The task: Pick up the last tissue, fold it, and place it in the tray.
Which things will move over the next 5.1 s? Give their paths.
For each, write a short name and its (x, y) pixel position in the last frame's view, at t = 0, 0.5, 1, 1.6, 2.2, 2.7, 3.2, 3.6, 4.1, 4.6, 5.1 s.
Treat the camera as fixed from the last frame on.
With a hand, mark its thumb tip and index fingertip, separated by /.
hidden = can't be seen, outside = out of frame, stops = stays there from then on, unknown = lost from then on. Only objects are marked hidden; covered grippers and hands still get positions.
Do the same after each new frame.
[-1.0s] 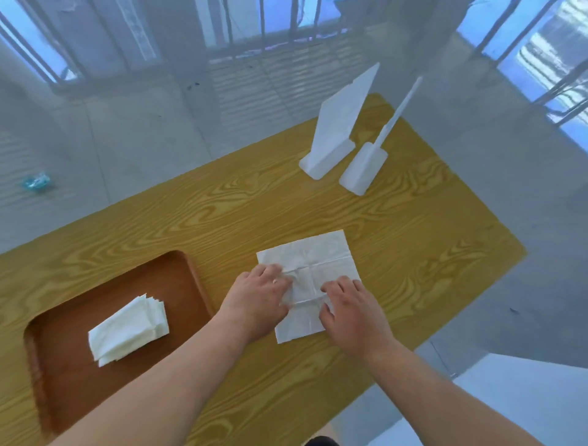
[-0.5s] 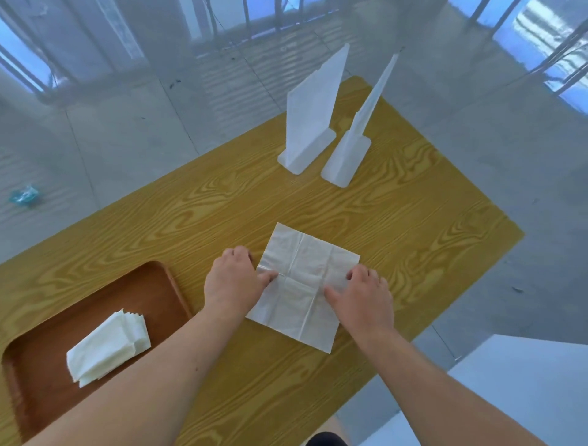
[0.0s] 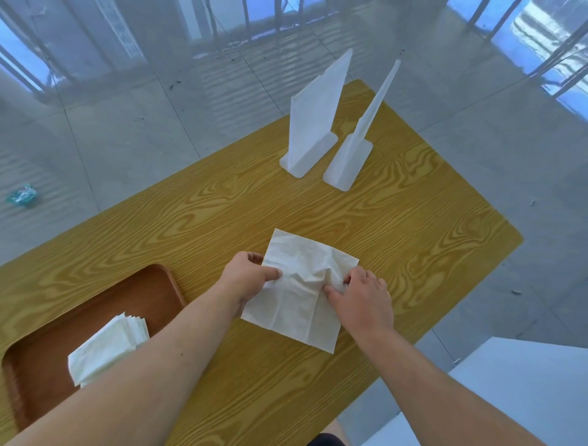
white paper tissue: (300, 289) (277, 271) (198, 268) (159, 298) (154, 302) (99, 308) (46, 328) (38, 361) (100, 348) (96, 353) (96, 353)
left hand: (283, 271)/(267, 262) (263, 250)/(282, 252) (141, 253)/(154, 252) (60, 249)/(116, 265) (106, 266)/(80, 221) (67, 317)/(80, 316) (22, 338)/(44, 331) (4, 367)/(18, 353) (82, 360)/(64, 348) (107, 391)/(97, 350) (90, 389)/(92, 346)
right hand: (326, 285)/(347, 283) (311, 259)/(304, 269) (227, 244)/(217, 240) (224, 269)/(200, 278) (165, 293)/(171, 237) (111, 288)/(106, 261) (66, 305)/(50, 313) (61, 341)/(46, 347) (116, 336)/(114, 314) (119, 387)/(112, 341) (89, 389)/(103, 338)

